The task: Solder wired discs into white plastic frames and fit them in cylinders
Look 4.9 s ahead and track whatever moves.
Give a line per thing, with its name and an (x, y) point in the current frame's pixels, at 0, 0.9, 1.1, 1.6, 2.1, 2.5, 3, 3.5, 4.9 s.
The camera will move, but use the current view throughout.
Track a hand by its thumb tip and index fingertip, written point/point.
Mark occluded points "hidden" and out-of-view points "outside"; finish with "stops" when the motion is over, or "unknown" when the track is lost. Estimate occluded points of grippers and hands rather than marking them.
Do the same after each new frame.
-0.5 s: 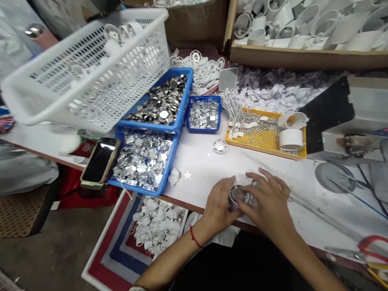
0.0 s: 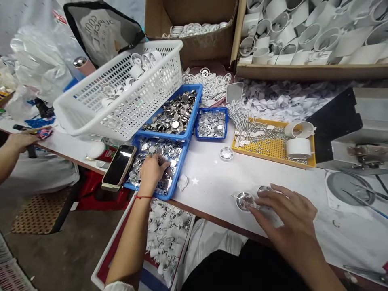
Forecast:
white plastic cylinder: (244, 201) (261, 194) (258, 192) (256, 196) (259, 191) (260, 190) (260, 190) (260, 191) (263, 196)
white plastic cylinder: (264, 192) (277, 194) (275, 191) (268, 189) (277, 184) (277, 184) (278, 184) (278, 184) (280, 190)
notched shiny metal disc: (161, 160) (272, 189) (269, 187) (269, 188) (280, 183) (280, 183) (280, 183) (280, 183) (281, 189)
thin blue brush: (371, 207) (371, 207) (371, 207) (371, 207) outside outside outside (384, 200) (327, 207)
left hand: (169, 162)/(163, 160) (263, 198)/(266, 171) (262, 193)/(267, 179) (271, 195)/(265, 178) (275, 190)/(273, 174) (275, 189)/(274, 173) (274, 190)/(275, 173) (273, 190)/(276, 173) (283, 198)/(275, 180)
right hand: (254, 207)/(257, 204) (272, 193)/(276, 188) (267, 190)/(270, 186) (310, 197)/(310, 187) outside outside outside (383, 200)/(370, 198) (329, 206)/(323, 213)

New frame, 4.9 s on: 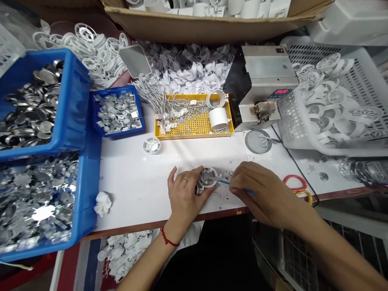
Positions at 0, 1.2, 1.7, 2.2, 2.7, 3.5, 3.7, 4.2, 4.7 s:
white plastic cylinder: (199, 188) (189, 193) (190, 194) (191, 195) (190, 195) (191, 193) (187, 191) (187, 187) (187, 187)
thin blue brush: (235, 187) (239, 197) (219, 215) (217, 215) (227, 216) (241, 224) (309, 162) (282, 135) (270, 157)
left hand: (213, 183)/(203, 168) (196, 196)/(187, 179) (197, 195)/(188, 181) (198, 196)/(188, 181) (198, 195)/(188, 181) (197, 195)/(188, 181) (195, 192)/(186, 178) (195, 188)/(187, 174) (195, 188)/(186, 174)
right hand: (235, 188)/(232, 196) (238, 196)/(229, 196) (213, 213)/(208, 218) (212, 213)/(209, 220) (226, 216)/(213, 219) (242, 220)/(229, 224) (315, 165)/(292, 167) (281, 130)/(275, 137) (272, 156)/(265, 161)

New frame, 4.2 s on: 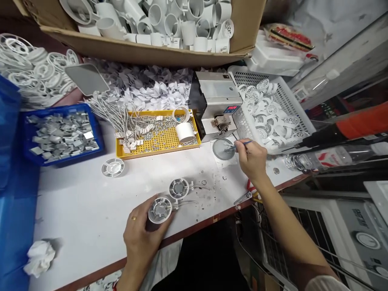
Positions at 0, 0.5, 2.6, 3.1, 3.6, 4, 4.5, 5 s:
white plastic cylinder: (160, 211) (160, 211) (157, 231) stops
notched shiny metal disc: (160, 210) (160, 209) (159, 229) stops
thin blue brush: (239, 145) (234, 166) (243, 173) stops
bunch of white plastic ring frames: hidden hidden hidden (10, 65) hidden outside outside outside
left hand: (169, 210)/(158, 196) (169, 209)/(158, 197) (74, 93)/(65, 83) (69, 92)/(57, 83) outside (82, 222)/(85, 203) (99, 219)/(111, 202) (126, 228)/(110, 213)
right hand: (237, 142)/(234, 148) (234, 165)/(231, 170) (180, 191)/(179, 195) (62, 131)/(68, 127) (45, 141)/(47, 128) unknown

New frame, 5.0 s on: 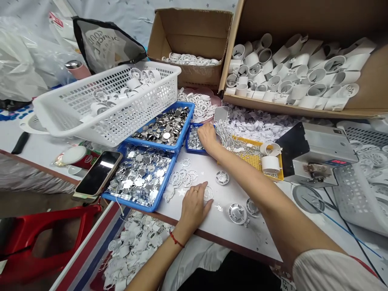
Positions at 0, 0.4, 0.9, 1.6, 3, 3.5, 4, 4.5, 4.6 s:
white plastic ring frame: hidden hidden hidden hidden (178, 180) (198, 205) (199, 206) (204, 201) (199, 201)
small square metal plate: hidden hidden (204, 167) (210, 194) (213, 194) stops
small square metal plate: hidden hidden hidden hidden (201, 141) (198, 199) (199, 202) hidden hidden
left hand: (209, 198)/(207, 183) (213, 204)/(205, 185) (211, 202)/(205, 189) (216, 199)/(207, 190) (181, 183)/(179, 185) (204, 210)/(197, 195) (206, 208)/(193, 187) (204, 207)/(194, 187) (204, 205)/(196, 190)
right hand: (199, 131)/(200, 132) (205, 131)/(203, 131) (204, 164)/(204, 166) (216, 193)/(213, 193) (203, 143)/(201, 143) (202, 201)/(202, 203) (206, 198)/(204, 202) (204, 200)/(199, 188) (198, 197)/(195, 189)

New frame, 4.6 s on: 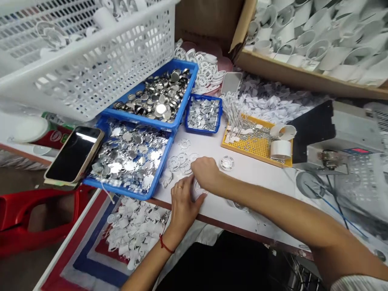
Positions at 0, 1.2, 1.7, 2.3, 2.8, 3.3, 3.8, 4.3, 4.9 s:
white plastic ring frame: (198, 187) (246, 129) (249, 130) (252, 137) (266, 143) (274, 163) (276, 187) (260, 187) (251, 189)
small square metal plate: hidden (247, 129) (249, 130) hidden hidden (274, 162) (275, 186) (260, 186) (250, 187)
left hand: (203, 191)/(195, 175) (244, 126)/(245, 120) (248, 134)/(244, 128) (248, 142)/(256, 132) (260, 146)/(265, 140) (288, 168)/(269, 149) (285, 195)/(299, 184) (263, 194)/(273, 182) (254, 193)/(263, 180)
right hand: (197, 182)/(194, 173) (271, 126)/(268, 130) (259, 150)/(259, 155) (259, 131)/(255, 141) (274, 125)/(260, 135) (298, 132)/(277, 140) (275, 191)/(264, 192) (257, 201)/(255, 203) (250, 192)/(249, 195)

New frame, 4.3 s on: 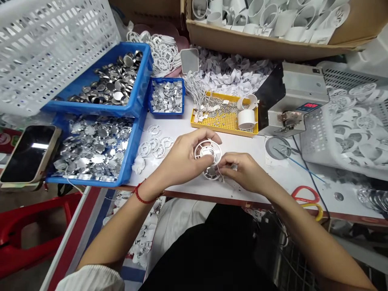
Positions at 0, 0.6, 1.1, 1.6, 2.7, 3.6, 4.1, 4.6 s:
white plastic cylinder: (212, 171) (212, 171) (212, 171) (212, 171) (212, 171) (212, 171) (212, 171) (221, 175)
notched shiny metal disc: (212, 171) hidden hidden hidden hidden hidden hidden (223, 174)
white plastic ring frame: (207, 153) (201, 157) (198, 161) (197, 162) (197, 166) (210, 170) (219, 170) (224, 173)
small square metal plate: (207, 152) (201, 156) (197, 160) (196, 161) (195, 165) (210, 169) (218, 169) (224, 172)
left hand: (210, 159)/(219, 146) (205, 160)/(213, 147) (202, 164)/(210, 151) (202, 164)/(210, 152) (200, 169)/(208, 156) (212, 175)/(214, 160) (217, 174)/(222, 160) (227, 184)/(226, 163)
right hand: (218, 170)/(216, 172) (213, 165)/(214, 168) (216, 169)/(219, 173) (215, 174)/(217, 175) (217, 175)/(219, 177) (226, 182)/(231, 180) (238, 178)/(230, 176) (241, 188)/(229, 178)

